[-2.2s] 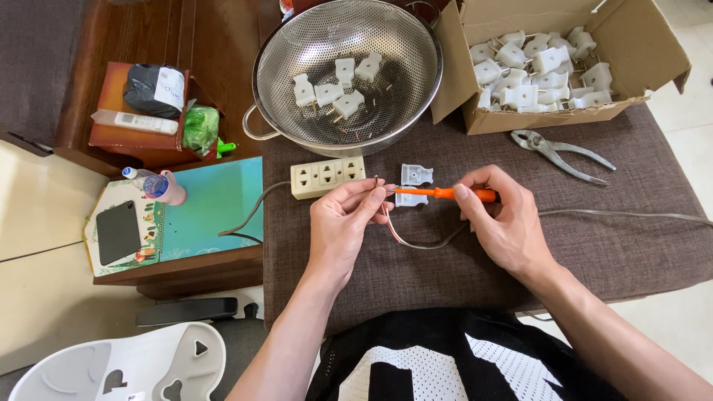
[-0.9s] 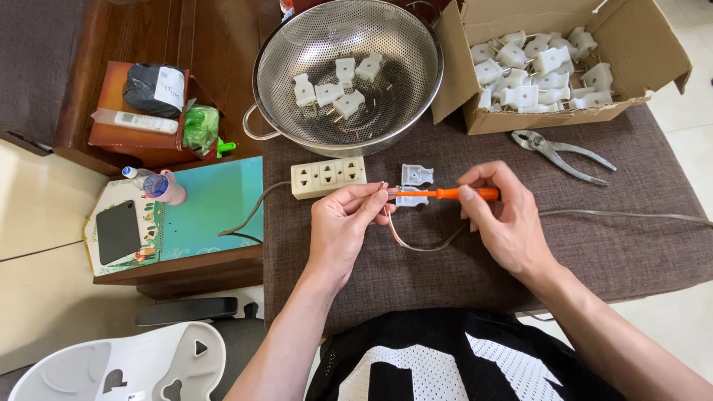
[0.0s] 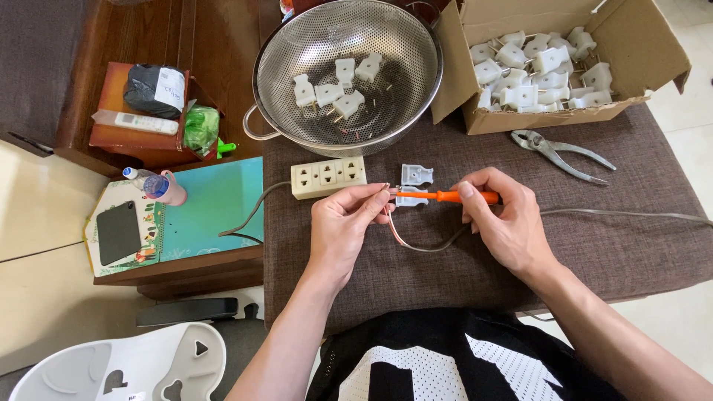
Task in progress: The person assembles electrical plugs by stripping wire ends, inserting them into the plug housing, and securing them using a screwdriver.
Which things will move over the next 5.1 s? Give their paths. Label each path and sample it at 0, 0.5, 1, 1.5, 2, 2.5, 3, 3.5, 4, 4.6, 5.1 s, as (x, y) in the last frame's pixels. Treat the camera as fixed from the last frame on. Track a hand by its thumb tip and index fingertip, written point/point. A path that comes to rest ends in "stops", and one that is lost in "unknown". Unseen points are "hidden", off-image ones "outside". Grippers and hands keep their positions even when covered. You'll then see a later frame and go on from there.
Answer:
right hand: (464, 185)/(456, 193) (463, 188)/(459, 192) (462, 184)/(457, 193) (463, 185)/(459, 194) (457, 193)/(458, 192) (460, 189)/(458, 195) (450, 195)/(445, 196) (450, 196)/(444, 200) (451, 195)/(448, 197) (457, 191)/(452, 196) (457, 191)/(451, 195)

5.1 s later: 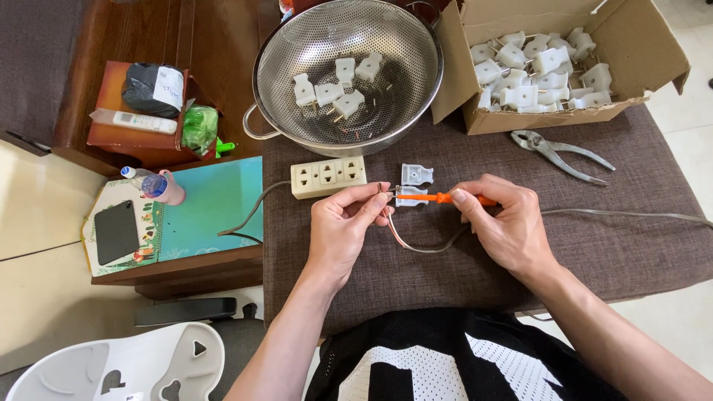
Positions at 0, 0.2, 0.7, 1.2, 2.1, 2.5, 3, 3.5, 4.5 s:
orange screwdriver: (444, 198) (444, 198) (444, 198) (443, 197) (443, 195) (473, 163) (475, 176) stops
gray cable with stripped ends: (446, 246) (445, 246) (445, 246) (445, 246) (445, 245) (451, 222) (451, 222) (508, 98) (581, 84)
metal plug pin: (384, 190) (384, 191) (384, 191) (382, 188) (376, 185) (369, 177) (339, 164) (350, 189) (355, 195)
left hand: (386, 196)/(386, 182) (386, 196)/(386, 182) (386, 196)/(386, 182) (385, 194)/(384, 179) (381, 190)/(380, 173) (375, 186)/(374, 170) (345, 172)/(346, 157) (360, 202)/(361, 184) (367, 202)/(368, 198)
right hand: (456, 191)/(450, 195) (456, 191)/(450, 194) (457, 190)/(450, 194) (457, 190)/(451, 194) (458, 187)/(450, 191) (491, 169)/(482, 150) (456, 211)/(453, 188) (515, 115)/(507, 109) (482, 56)/(479, 20)

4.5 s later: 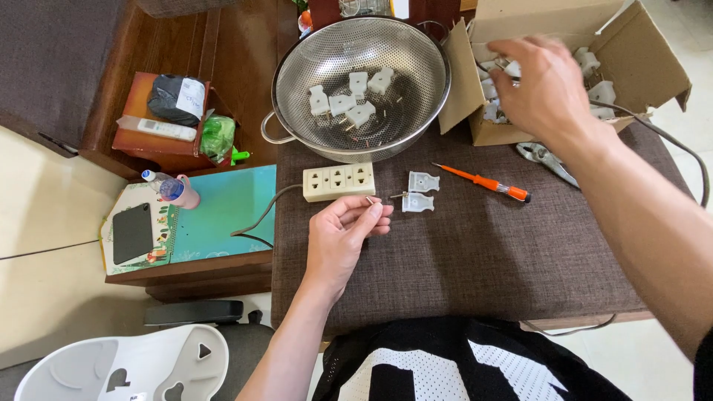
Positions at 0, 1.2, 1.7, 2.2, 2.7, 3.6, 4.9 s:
white plug housing half: (418, 203) (450, 184) (450, 183) (419, 206) (421, 203) (443, 193) (417, 201)
metal plug pin: (370, 202) (382, 201) (391, 205) (407, 208) (410, 208) (412, 200) (392, 202)
left hand: (381, 209)/(382, 205) (392, 209)/(390, 205) (402, 213)/(396, 209) (409, 210)/(408, 205) (411, 210)/(407, 210) (411, 207)/(407, 198) (404, 207)/(400, 198)
right hand: (495, 74)/(492, 41) (474, 187)/(467, 185) (465, 185)/(460, 180) (433, 207)/(425, 209) (425, 210)/(419, 206) (445, 199)/(445, 192) (426, 216)/(424, 198)

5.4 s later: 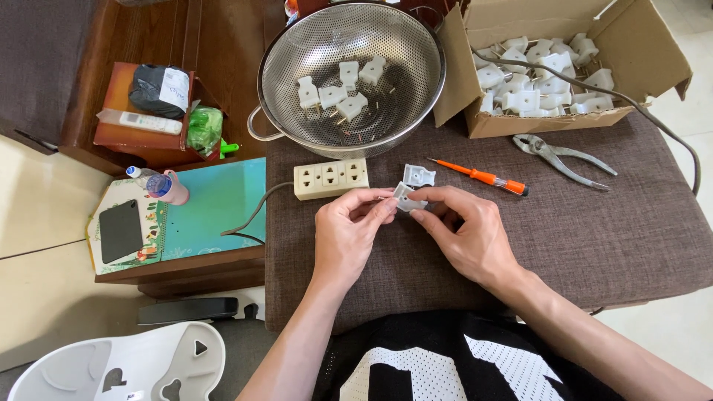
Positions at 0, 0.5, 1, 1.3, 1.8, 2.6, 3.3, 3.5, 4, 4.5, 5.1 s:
left hand: (396, 201)/(392, 193) (395, 197)/(396, 190) (394, 196)/(398, 190) (393, 199)/(400, 195) (398, 200)/(392, 199) (399, 202)/(396, 198) (396, 202)/(396, 177) (393, 201)/(395, 174) (396, 203)/(398, 193) (398, 200)/(399, 192) (399, 201)/(396, 186)
right hand: (416, 214)/(411, 195) (418, 213)/(411, 196) (412, 221)/(412, 188) (408, 230)/(403, 189) (410, 229)/(406, 189) (410, 230)/(406, 191) (408, 227)/(403, 184) stops

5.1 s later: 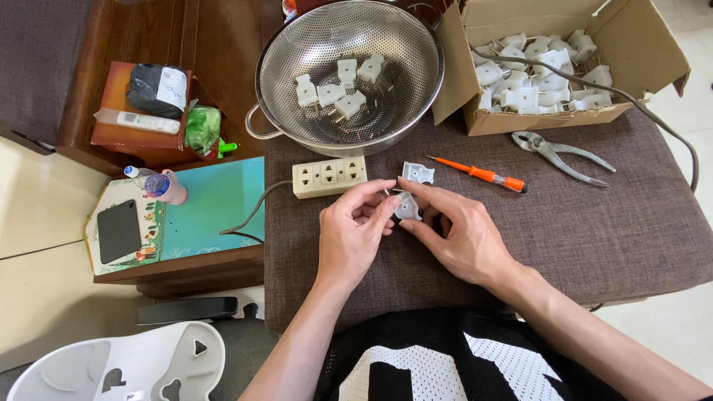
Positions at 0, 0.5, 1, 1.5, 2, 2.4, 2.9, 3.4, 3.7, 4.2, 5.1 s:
white plug housing half: (407, 206) (406, 204) (407, 204) (405, 207) (390, 200) (391, 203) stops
metal plug pin: (389, 194) (390, 192) (389, 191) (387, 193) (370, 184) (371, 187) stops
left hand: (398, 199)/(395, 184) (397, 202)/(393, 173) (397, 202)/(395, 185) (395, 200)/(398, 193) (376, 191)/(383, 184) (377, 193)/(378, 174) (379, 194)/(382, 176) (379, 193)/(382, 176) stops
right hand: (407, 224)/(403, 181) (409, 223)/(402, 178) (408, 222)/(403, 179) (406, 223)/(401, 182) (415, 208)/(405, 179) (403, 223)/(396, 212) (413, 209)/(408, 202) (418, 201)/(418, 197) (413, 206)/(407, 182) (412, 206)/(406, 190) (414, 202)/(418, 197)

